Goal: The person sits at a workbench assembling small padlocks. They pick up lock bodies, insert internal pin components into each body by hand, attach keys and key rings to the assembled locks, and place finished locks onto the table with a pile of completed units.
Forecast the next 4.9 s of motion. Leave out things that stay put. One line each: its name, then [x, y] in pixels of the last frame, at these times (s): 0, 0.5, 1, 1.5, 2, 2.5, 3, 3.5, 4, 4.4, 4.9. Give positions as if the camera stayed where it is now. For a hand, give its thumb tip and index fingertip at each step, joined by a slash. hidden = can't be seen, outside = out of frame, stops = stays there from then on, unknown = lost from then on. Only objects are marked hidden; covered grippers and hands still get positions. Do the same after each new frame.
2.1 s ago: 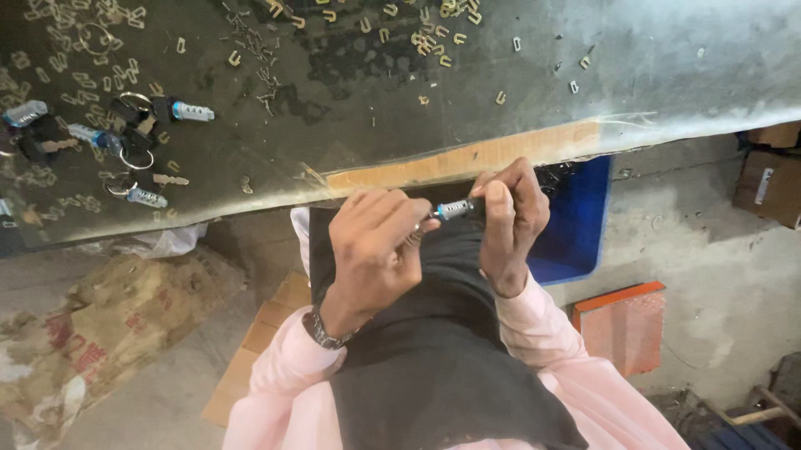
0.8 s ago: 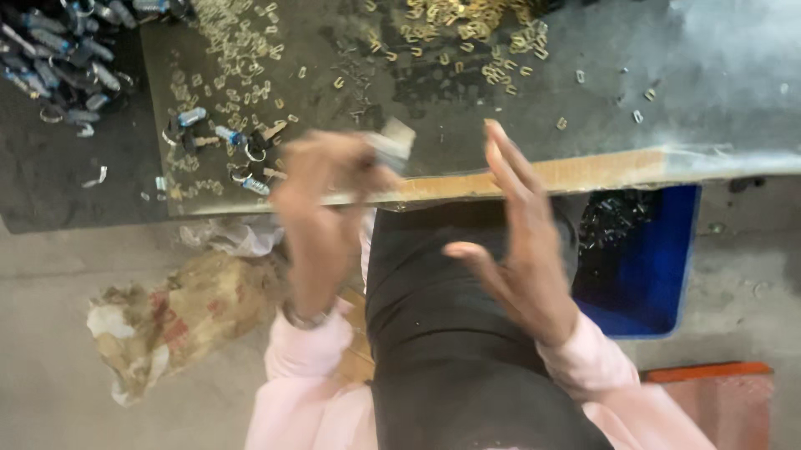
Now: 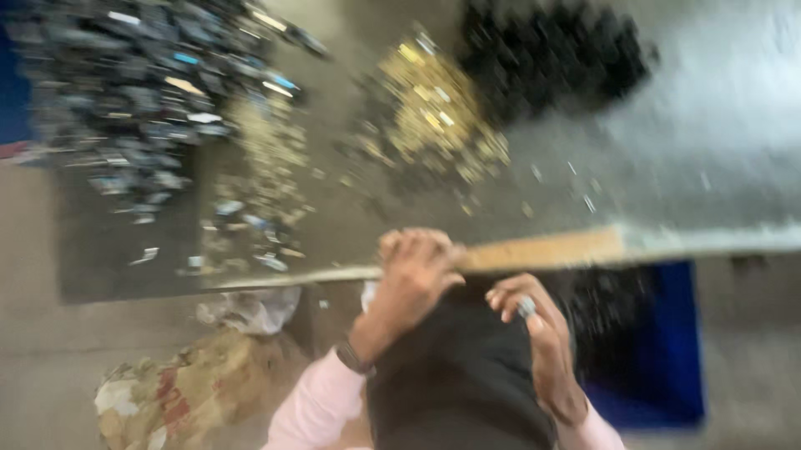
silver and blue lock cylinder with keys: [526, 306] [490, 285] [484, 272] [467, 272] [477, 279] [495, 272] [476, 279] [471, 304] [430, 286] [436, 258] [422, 277]
black tubular lock housing: hidden hidden hidden hidden hidden hidden hidden hidden [557, 117] [530, 125] [543, 263]
small brass U-shaped clip: hidden [432, 257] [449, 256] [443, 265] [457, 275] [461, 276] [467, 275] hidden hidden hidden hidden
left hand: [460, 284]/[462, 251] [432, 259]/[428, 253] [444, 262]/[443, 256] [435, 265]/[435, 257] [446, 276]/[442, 269] [453, 280]/[447, 270] [462, 275]/[455, 266] [466, 305]/[471, 284] [435, 289]/[433, 280] [421, 271]/[445, 248] [419, 288]/[436, 291]
right hand: [528, 317]/[504, 315] [483, 298]/[478, 264] [478, 287]/[481, 271] [464, 287]/[470, 273] [475, 297]/[481, 284] [501, 283]/[483, 276] [485, 289]/[484, 281] [478, 308]/[483, 296] [517, 113]/[554, 103] [525, 137]/[549, 122] [576, 255]/[545, 242]

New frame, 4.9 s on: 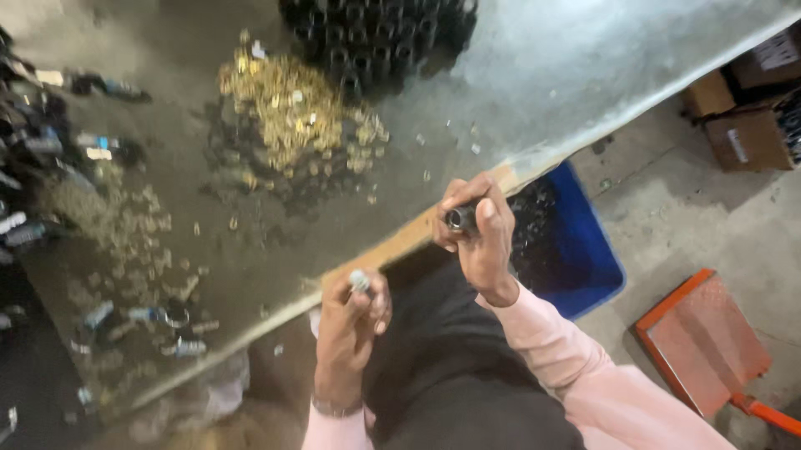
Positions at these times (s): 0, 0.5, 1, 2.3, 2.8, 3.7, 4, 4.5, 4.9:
silver and blue lock cylinder with keys: [359, 283] [422, 275] [436, 278] [467, 287] hidden hidden hidden hidden hidden
black tubular lock housing: [461, 219] [455, 259] [460, 268] [480, 277] hidden hidden hidden hidden hidden
silver and blue lock cylinder with keys: [145, 315] [145, 315] [145, 315] [145, 315] [164, 315] [465, 258] [477, 253] [453, 251] [440, 259]
left hand: [361, 295]/[379, 289] [411, 285]/[409, 282] [425, 287]/[417, 282] [460, 303]/[461, 290] [192, 314]/[162, 307] [400, 214]/[356, 170] [410, 234]/[369, 203] [415, 263]/[407, 232] [413, 278]/[405, 267]
right hand: [484, 200]/[454, 198] [463, 232]/[460, 236] [461, 238]/[465, 255] [478, 252]/[486, 269] [551, 215]/[560, 215] [479, 254]/[458, 264] [484, 258]/[473, 251] [466, 252]/[446, 257] [439, 275]/[438, 258]

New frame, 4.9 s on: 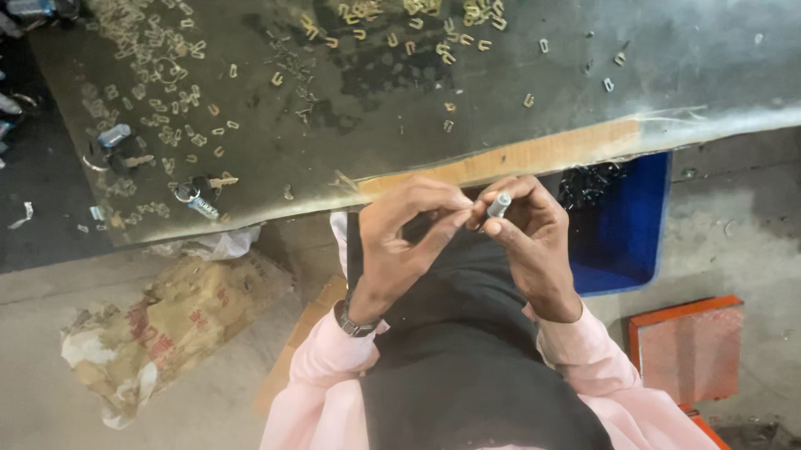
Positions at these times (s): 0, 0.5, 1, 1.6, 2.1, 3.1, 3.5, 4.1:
silver and blue lock cylinder with keys: [498, 205] [498, 200] [486, 210] [472, 226] [466, 227] [416, 202] [407, 221] [445, 223]
black tubular lock housing: hidden hidden hidden hidden hidden outside [791, 13] [540, 178]
small brass U-shaped clip: [473, 206] [471, 203] [468, 207] [461, 226] hidden hidden hidden hidden
left hand: [460, 215]/[456, 201] [456, 203]/[458, 194] [455, 209]/[455, 199] [456, 226]/[447, 222] [460, 229]/[457, 212] [405, 206]/[431, 181] [396, 225]/[418, 229] [431, 231]/[441, 231]
right hand: [488, 221]/[493, 201] [507, 209]/[485, 197] [497, 222]/[489, 206] [480, 237]/[484, 224] [472, 236]/[479, 229] outside [761, 55]/outside [535, 185]/[548, 154]

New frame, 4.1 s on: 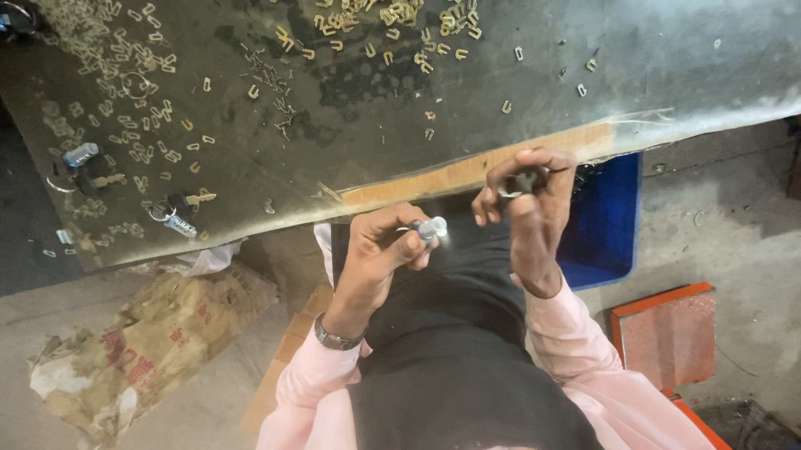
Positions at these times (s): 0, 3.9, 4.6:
right hand: [517, 190]/[528, 158] [563, 182]/[562, 187] [555, 178]/[556, 183]

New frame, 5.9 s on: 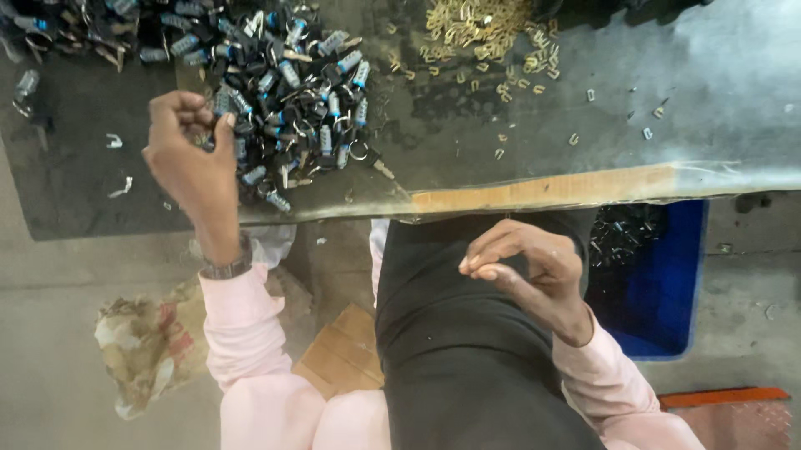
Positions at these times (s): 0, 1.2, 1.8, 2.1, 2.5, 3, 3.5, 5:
silver and blue lock cylinder with keys: [222, 104] [504, 247] [511, 278] [528, 271] [536, 283] [481, 285] [471, 251] [470, 245]
left hand: [221, 114]/[199, 105] [436, 168]/[397, 109] [429, 228]/[425, 194] [440, 238]/[433, 227] [472, 277]/[463, 266] [422, 291]/[416, 281] [221, 203]/[225, 202] [159, 163]/[154, 179]
right hand: [480, 269]/[479, 261] [493, 255]/[493, 234] [498, 276]/[497, 261] [522, 272]/[510, 272] [526, 287]/[512, 288] [476, 282]/[467, 289] [462, 253]/[458, 248] [468, 252]/[467, 241]

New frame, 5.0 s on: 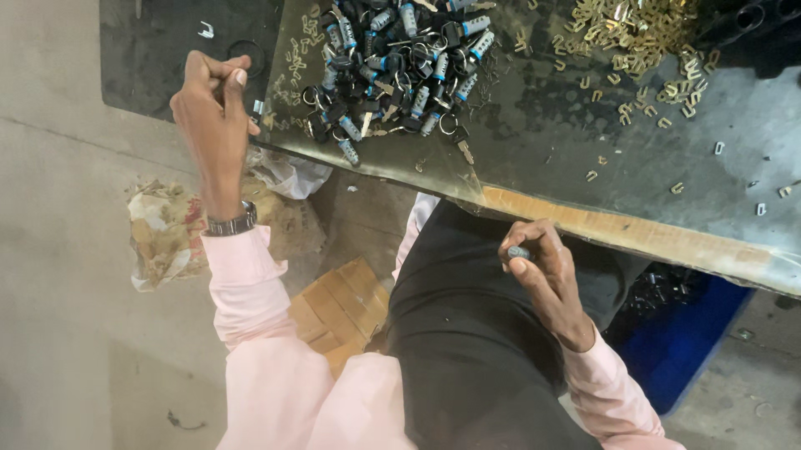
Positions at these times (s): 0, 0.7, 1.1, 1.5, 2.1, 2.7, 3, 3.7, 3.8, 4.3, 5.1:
left hand: [240, 65]/[231, 80] [234, 66]/[232, 76] [235, 66]/[235, 77] [246, 56]/[239, 72] [243, 53]/[239, 65] [254, 50]/[251, 61] [253, 52]/[255, 63] [236, 57]/[241, 68] [227, 60]/[223, 73] [442, 221]/[448, 212] [486, 236]/[493, 226]
right hand: [513, 259]/[514, 248] [514, 256]/[516, 247] [511, 258]/[511, 248] [504, 258]/[496, 250] [504, 255]/[496, 249] [501, 252]/[491, 248] [499, 252]/[492, 247] [509, 251]/[491, 248] [510, 250]/[489, 246] [497, 258]/[509, 235] [511, 258]/[522, 243]

